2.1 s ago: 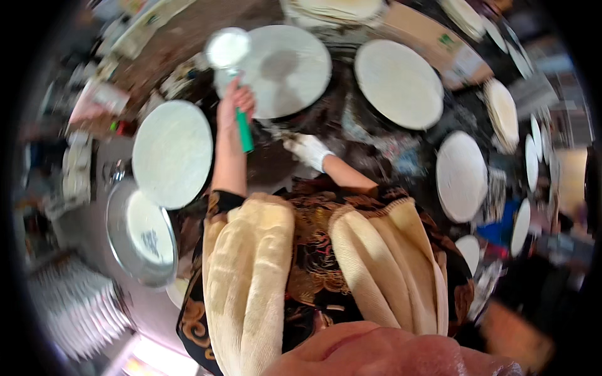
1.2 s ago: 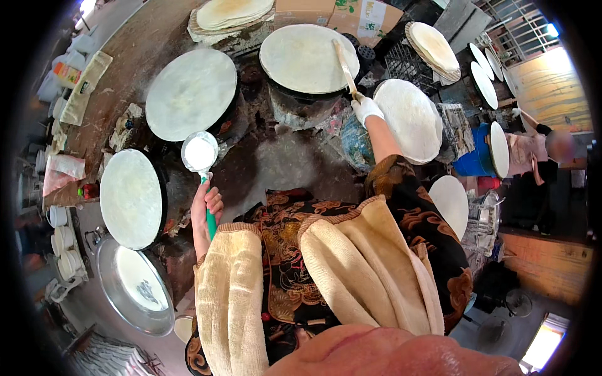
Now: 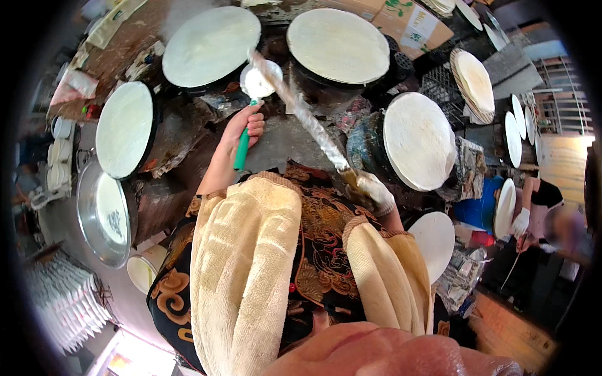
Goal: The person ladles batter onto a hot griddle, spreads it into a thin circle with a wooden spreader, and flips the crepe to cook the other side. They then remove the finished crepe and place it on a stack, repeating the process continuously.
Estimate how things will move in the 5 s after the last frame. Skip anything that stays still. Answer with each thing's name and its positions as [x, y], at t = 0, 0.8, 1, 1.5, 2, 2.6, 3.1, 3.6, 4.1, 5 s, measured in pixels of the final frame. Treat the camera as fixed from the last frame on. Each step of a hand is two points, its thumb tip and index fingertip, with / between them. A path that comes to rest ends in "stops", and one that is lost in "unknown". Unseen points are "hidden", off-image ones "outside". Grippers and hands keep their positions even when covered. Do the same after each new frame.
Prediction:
metal ladle with green handle: [256, 100] [234, 122] [233, 125] [237, 126] [232, 136] [216, 133] [237, 119] [241, 119] [225, 115] [142, 132]
long wooden spreader: [309, 120] [379, 72] [377, 71] [347, 73] [221, 147] [206, 145] [226, 128] [230, 128] [211, 121] [135, 144]
thin round crepe: [420, 141] [420, 141] [420, 141] [420, 141] [420, 141] [420, 141] [420, 141] [414, 141] [428, 136] [263, 38]
left hand: [258, 104]/[259, 107] [234, 127]/[241, 123] [233, 131]/[237, 130] [237, 132]/[245, 129] [235, 146]/[227, 161] [216, 142]/[207, 157] [235, 127]/[222, 141] [244, 130]/[236, 139] [231, 124]/[231, 124] [149, 140]/[147, 146]
right hand: [361, 179]/[341, 174] [384, 107]/[387, 99] [382, 106]/[385, 100] [363, 111]/[362, 106] [294, 106]/[293, 107] [332, 91]/[325, 91] [433, 159]/[431, 159] [450, 163]/[456, 171] [472, 133]/[476, 137] outside

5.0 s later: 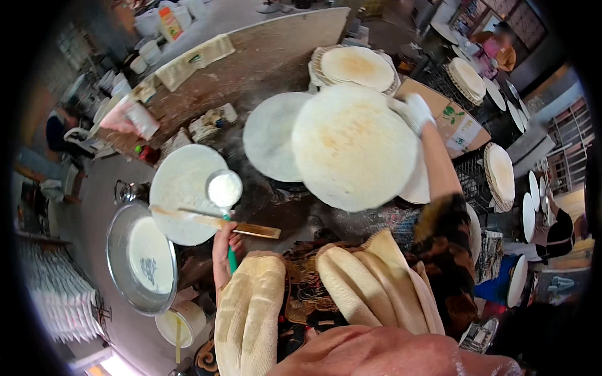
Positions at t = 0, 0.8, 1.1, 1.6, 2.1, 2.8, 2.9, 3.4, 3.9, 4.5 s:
metal ladle with green handle: [226, 211] [230, 175] [233, 178] [229, 176] [168, 244] [165, 271] [166, 279] [165, 285] [158, 258] [55, 271]
long wooden spreader: [216, 222] [224, 186] [227, 189] [227, 189] [147, 237] [161, 251] [164, 243] [173, 238] [165, 257] [82, 253]
thin round crepe: [355, 147] [363, 70] stops
left hand: [234, 223]/[230, 228] [234, 185]/[233, 191] [237, 188]/[235, 193] [240, 184]/[239, 192] [169, 246]/[177, 250] [168, 269]/[171, 271] [171, 278]/[173, 278] [167, 284]/[169, 284] [161, 257]/[161, 258] [58, 269]/[59, 271]
right hand: [391, 103]/[396, 103] [370, 75]/[368, 73] [360, 80]/[358, 77] [315, 99]/[313, 95] [176, 238]/[176, 234] [170, 245]/[175, 243] [173, 238]/[178, 233] [183, 240]/[189, 235] [175, 259]/[179, 259] [97, 257]/[100, 258]

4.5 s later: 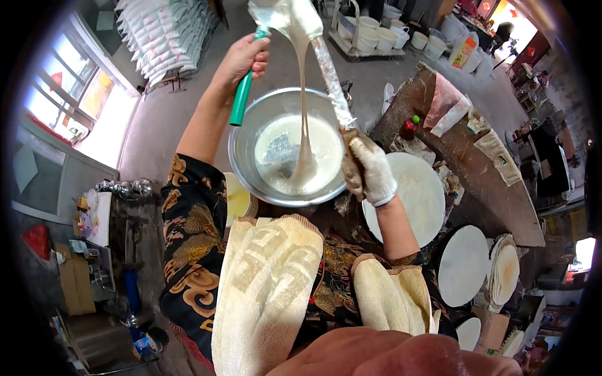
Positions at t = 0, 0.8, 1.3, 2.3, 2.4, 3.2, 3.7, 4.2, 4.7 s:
metal ladle with green handle: [262, 31] [245, 63] [280, 126] [308, 122] [332, 144] [467, 283] outside outside outside
long wooden spreader: [339, 102] [357, 119] [339, 161] [385, 170] [388, 184] [418, 354] outside outside outside
left hand: [271, 38]/[267, 42] [254, 78]/[253, 79] [278, 125]/[271, 130] [304, 132]/[313, 129] [325, 145]/[327, 151] [460, 285]/[462, 290] outside outside outside
right hand: [356, 140]/[343, 137] [382, 155]/[373, 154] [361, 187]/[354, 192] [411, 203]/[396, 205] [409, 211]/[397, 215] outside outside outside outside

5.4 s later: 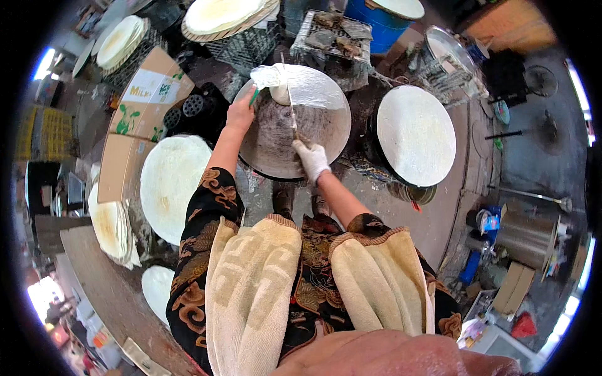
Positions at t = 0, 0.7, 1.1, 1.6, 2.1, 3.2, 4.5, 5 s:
metal ladle with green handle: [259, 86] [233, 124] [236, 150] [248, 174] [277, 192] [164, 260] [164, 275] [179, 250]
long wooden spreader: [291, 105] [312, 106] [310, 105] [294, 100] [274, 119] [322, 124] [311, 140] [323, 137]
left hand: [251, 105]/[256, 85] [234, 145]/[227, 125] [243, 170]/[230, 153] [258, 191]/[242, 178] [281, 211]/[271, 194] [175, 268]/[180, 257] [170, 283]/[169, 268] [184, 260]/[189, 248]
right hand: [299, 144]/[300, 140] [337, 117]/[334, 117] [331, 110]/[329, 111] [314, 99]/[311, 98] [320, 107]/[316, 106] [374, 103]/[373, 100] [334, 177]/[339, 171] [345, 163]/[349, 157]

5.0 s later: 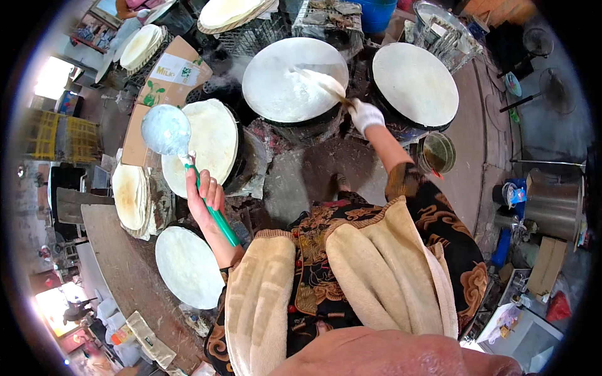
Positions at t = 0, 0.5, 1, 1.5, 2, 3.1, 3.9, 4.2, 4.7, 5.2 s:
metal ladle with green handle: [185, 160] [216, 127] [222, 125] [243, 134] [269, 134] [283, 85] [249, 138] [237, 207] [259, 274] [277, 285]
long wooden spreader: [325, 87] [327, 74] [332, 86] [341, 65] [328, 88] [305, 86] [298, 119] [245, 196] [266, 283] [286, 291]
left hand: [188, 172]/[194, 158] [215, 141]/[223, 130] [219, 141]/[229, 132] [244, 143]/[250, 136] [270, 136]/[268, 152] [286, 84]/[289, 87] [250, 136]/[255, 135] [242, 205]/[247, 209] [265, 274]/[279, 283] [284, 284]/[296, 289]
right hand: [349, 108]/[354, 104] [352, 90]/[357, 91] [357, 102]/[360, 101] [341, 96]/[344, 91] [331, 110]/[329, 106] [322, 113]/[320, 109] [329, 133]/[326, 130] [262, 198]/[259, 189] [245, 149]/[246, 150] [250, 159]/[253, 160]

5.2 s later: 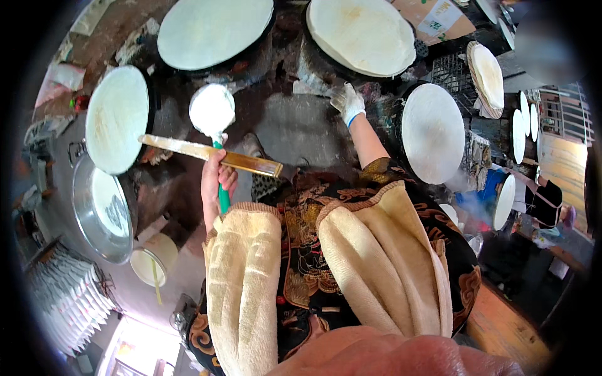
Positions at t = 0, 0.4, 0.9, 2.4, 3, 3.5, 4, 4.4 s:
metal ladle with green handle: [217, 141] [201, 156] [191, 162] [203, 132] [153, 115] [140, 99] [129, 74] [124, 80]
long wooden spreader: [212, 154] [194, 174] [194, 176] [198, 146] [146, 128] [138, 111] [126, 86] [126, 88]
thin round crepe: [360, 34] [360, 34] [360, 34] [371, 30] outside outside outside outside
left hand: [221, 150]/[219, 166] [210, 171]/[214, 175] [193, 168]/[196, 188] [210, 135]/[208, 159] [161, 117]/[158, 138] [144, 103]/[142, 120] [126, 81]/[126, 95] [125, 87]/[126, 96]
right hand: [347, 84]/[343, 86] [336, 90]/[336, 90] [337, 85]/[337, 85] [416, 43]/[423, 49] outside outside outside outside

